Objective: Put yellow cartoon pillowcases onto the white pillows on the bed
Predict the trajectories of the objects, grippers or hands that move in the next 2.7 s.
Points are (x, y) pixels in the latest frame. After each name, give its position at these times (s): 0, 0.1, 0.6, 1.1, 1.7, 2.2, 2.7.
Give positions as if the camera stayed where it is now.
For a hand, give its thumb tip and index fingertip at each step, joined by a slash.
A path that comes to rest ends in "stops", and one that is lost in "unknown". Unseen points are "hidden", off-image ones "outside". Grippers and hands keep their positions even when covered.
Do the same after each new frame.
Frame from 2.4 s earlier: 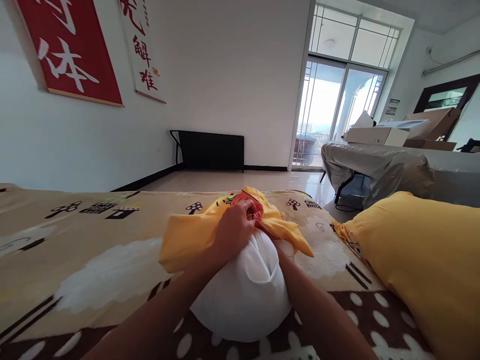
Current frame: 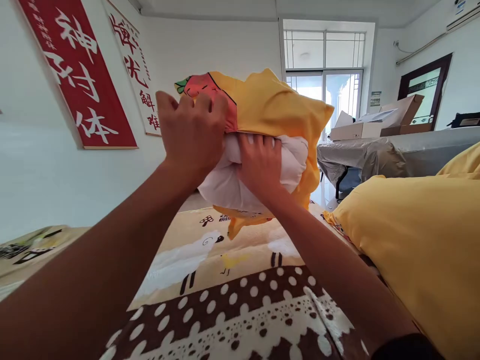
yellow carrot-print pillowcase: (255, 110) (258, 121) (266, 139) (256, 136) (237, 154) (242, 174) (232, 160)
white pillow: (253, 175) (258, 180) (270, 188) (266, 195) (254, 209) (238, 214) (244, 187)
left hand: (208, 122)/(222, 116) (210, 139)/(217, 130) (229, 198)/(230, 187) (242, 184)/(242, 179) (259, 157)/(265, 161) (255, 152)/(261, 162) (181, 161)/(192, 159)
right hand: (247, 154)/(241, 139) (251, 163)/(243, 145) (266, 168)/(268, 152) (252, 178)/(247, 151) (262, 205)/(271, 183) (243, 212)/(254, 186) (266, 174)/(262, 165)

